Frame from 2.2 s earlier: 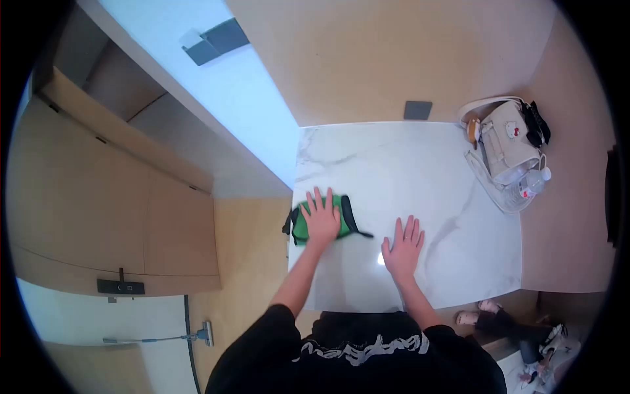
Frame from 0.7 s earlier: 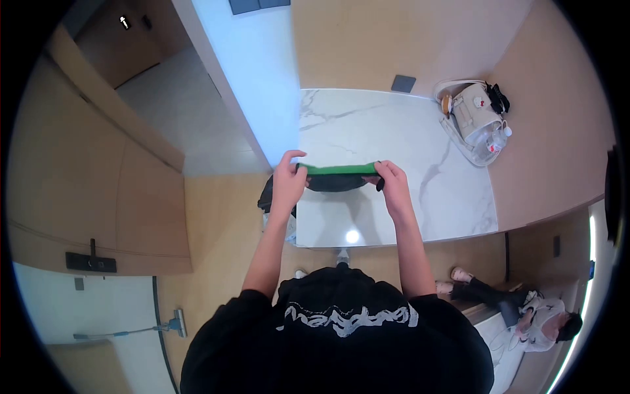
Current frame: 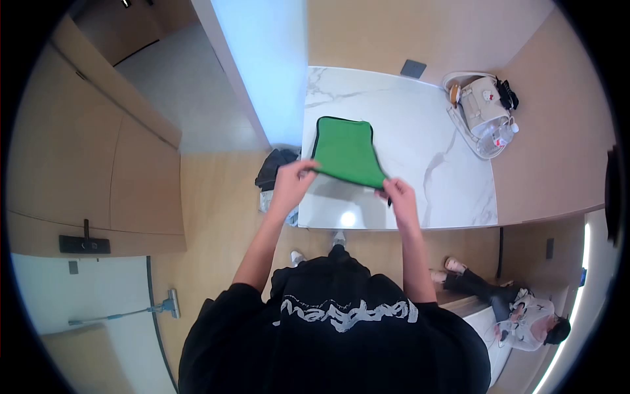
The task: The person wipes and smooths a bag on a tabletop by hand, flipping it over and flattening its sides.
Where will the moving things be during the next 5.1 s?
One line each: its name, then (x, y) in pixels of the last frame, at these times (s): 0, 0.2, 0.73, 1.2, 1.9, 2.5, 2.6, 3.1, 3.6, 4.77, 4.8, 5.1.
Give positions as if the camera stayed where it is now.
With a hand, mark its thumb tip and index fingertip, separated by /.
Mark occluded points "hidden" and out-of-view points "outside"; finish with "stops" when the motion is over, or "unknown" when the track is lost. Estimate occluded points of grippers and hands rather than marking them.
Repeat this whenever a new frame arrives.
green and dark gray cloth: (345, 152) (341, 182) (343, 161) (340, 163) (324, 84) (322, 154) (319, 175) (317, 191) (322, 103) (332, 174) (332, 176) (335, 198)
left hand: (312, 175)/(315, 166) (312, 223)/(313, 218) (327, 158)/(312, 137) (356, 168)/(354, 146) (334, 81)/(326, 68) (336, 154)/(321, 135) (336, 177)/(321, 156) (321, 203)/(296, 185) (326, 110)/(304, 95) unknown
right hand: (385, 182)/(382, 187) (371, 227)/(369, 223) (363, 157)/(376, 142) (402, 171)/(423, 159) (400, 168)/(415, 156) stops

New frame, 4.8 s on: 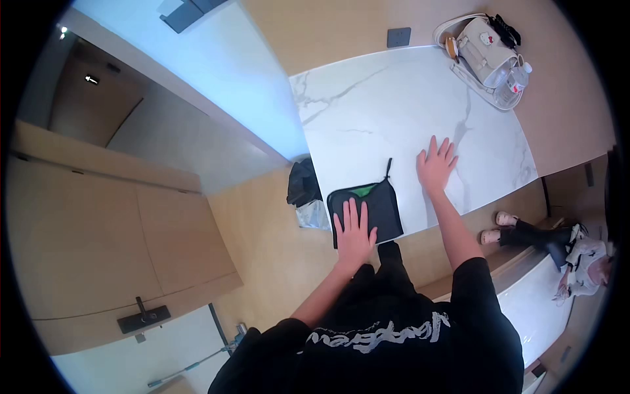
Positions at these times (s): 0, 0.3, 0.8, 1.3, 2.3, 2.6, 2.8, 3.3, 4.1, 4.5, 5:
green and dark gray cloth: (355, 193) (365, 215) (343, 91) (352, 101) (362, 231) (363, 226) (368, 209) (367, 125) (381, 106) (423, 197) (390, 102)
right hand: (424, 153)/(436, 138) (425, 156)/(437, 140) (423, 156)/(437, 139) (424, 156)/(437, 139) (424, 153)/(437, 138) (423, 155)/(436, 139) (435, 153)/(442, 138) (450, 141)/(459, 126) (448, 141)/(458, 125) (447, 143)/(454, 126) (447, 143)/(453, 124)

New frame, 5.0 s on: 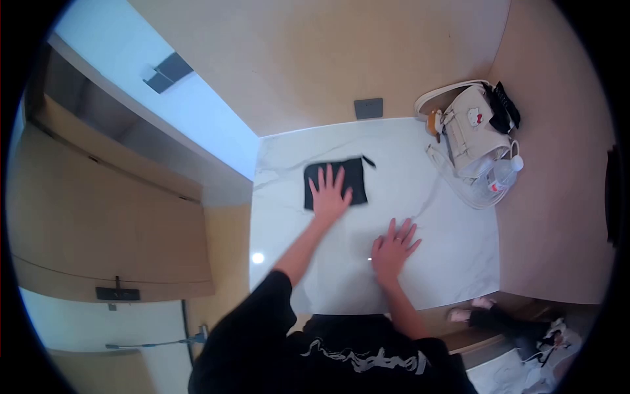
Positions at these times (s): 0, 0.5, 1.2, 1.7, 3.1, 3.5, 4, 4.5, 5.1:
green and dark gray cloth: (335, 183) (330, 160) (291, 283) (294, 268) (300, 245) (297, 274) (300, 256) (328, 150) (332, 165)
left hand: (349, 190)/(340, 168) (345, 165)/(334, 145) (301, 298)/(293, 277) (274, 287)/(255, 270) (273, 288)/(259, 272) (274, 287)/(259, 272) (271, 286)/(257, 271) stops
right hand: (381, 239)/(395, 220) (379, 237)/(396, 221) (287, 292)/(291, 280) (280, 268)/(293, 250) (286, 247)/(296, 229) (290, 294)/(295, 278) (284, 266)/(294, 246) (311, 157)/(325, 138) (321, 173)/(328, 156)

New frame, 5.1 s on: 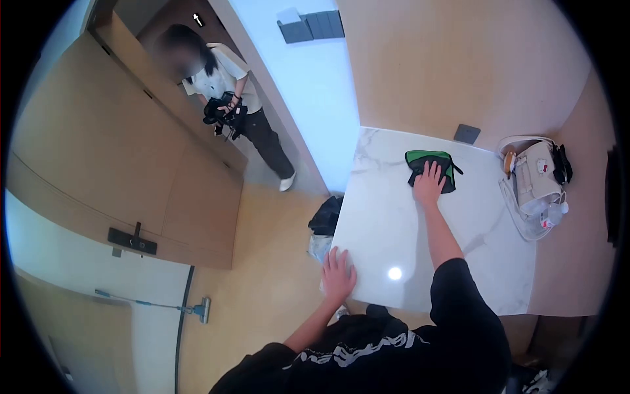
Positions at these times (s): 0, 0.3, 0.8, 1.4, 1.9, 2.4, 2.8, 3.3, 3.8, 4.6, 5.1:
green and dark gray cloth: (431, 171) (421, 232) (413, 256) (416, 260) (420, 279) (418, 266) (435, 226) (450, 155) (431, 232) (453, 162) (451, 187)
left hand: (352, 268)/(344, 252) (352, 270)/(345, 252) (402, 262)/(398, 245) (397, 270)/(393, 265) (400, 280)/(398, 277) (420, 291)/(426, 267) (440, 240)/(444, 219) (460, 163)/(456, 147) (434, 252)/(438, 228) (464, 175)/(458, 155) (459, 201)/(458, 179)
right hand: (420, 176)/(428, 162) (407, 243)/(420, 224) (432, 255)/(439, 241) (435, 275)/(440, 272) (442, 283)/(443, 276) (440, 275)/(453, 261) (471, 264)/(487, 256) stops

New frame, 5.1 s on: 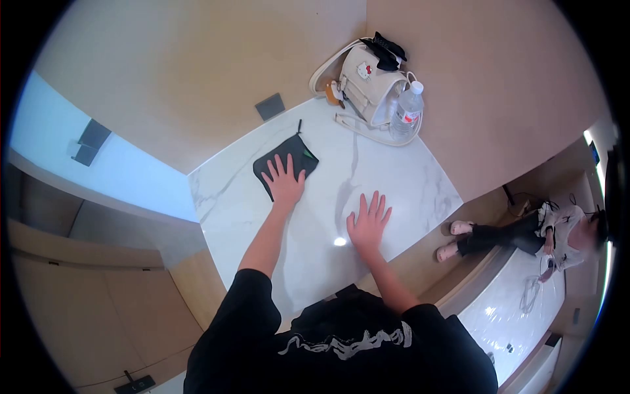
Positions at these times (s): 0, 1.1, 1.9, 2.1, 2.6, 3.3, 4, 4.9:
green and dark gray cloth: (285, 166) (301, 275) (279, 170) (272, 148) (271, 150) (289, 280) (252, 179) (258, 196)
left hand: (302, 173)/(287, 155) (304, 298)/(293, 281) (278, 190)/(270, 173) (270, 167)/(263, 150) (271, 169)/(261, 153) (289, 301)/(278, 284) (251, 198)/(243, 182) (258, 215)/(246, 198)
right hand: (354, 216)/(365, 196) (300, 281)/(304, 265) (276, 176)/(281, 157) (268, 152)/(273, 135) (267, 156)/(271, 138) (291, 296)/(289, 275) (249, 190)/(250, 171) (255, 208)/(255, 187)

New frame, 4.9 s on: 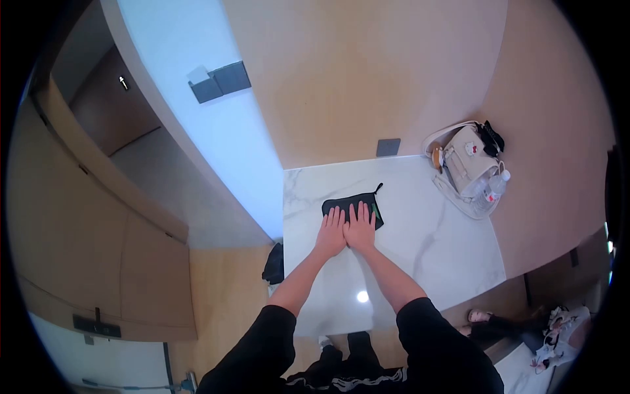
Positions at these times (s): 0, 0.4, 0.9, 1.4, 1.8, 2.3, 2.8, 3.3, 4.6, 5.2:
green and dark gray cloth: (352, 214) (338, 288) (335, 288) (327, 219) (323, 181) (327, 214) (329, 269) (330, 294) (303, 188) (301, 199)
left hand: (345, 230)/(341, 211) (331, 306)/(326, 288) (337, 301)/(328, 285) (327, 227)/(320, 213) (323, 192)/(316, 177) (326, 225)/(319, 206) (329, 277)/(322, 259) (329, 307)/(323, 288) (314, 187)/(295, 176) (309, 204)/(289, 195)
right hand: (346, 223)/(353, 205) (332, 302)/(341, 281) (336, 291)/(339, 276) (326, 225)/(332, 208) (320, 187)/(324, 174) (324, 222)/(329, 203) (329, 277)/(335, 257) (330, 308)/(336, 290) (379, 284)/(392, 267) (378, 283)/(393, 266)

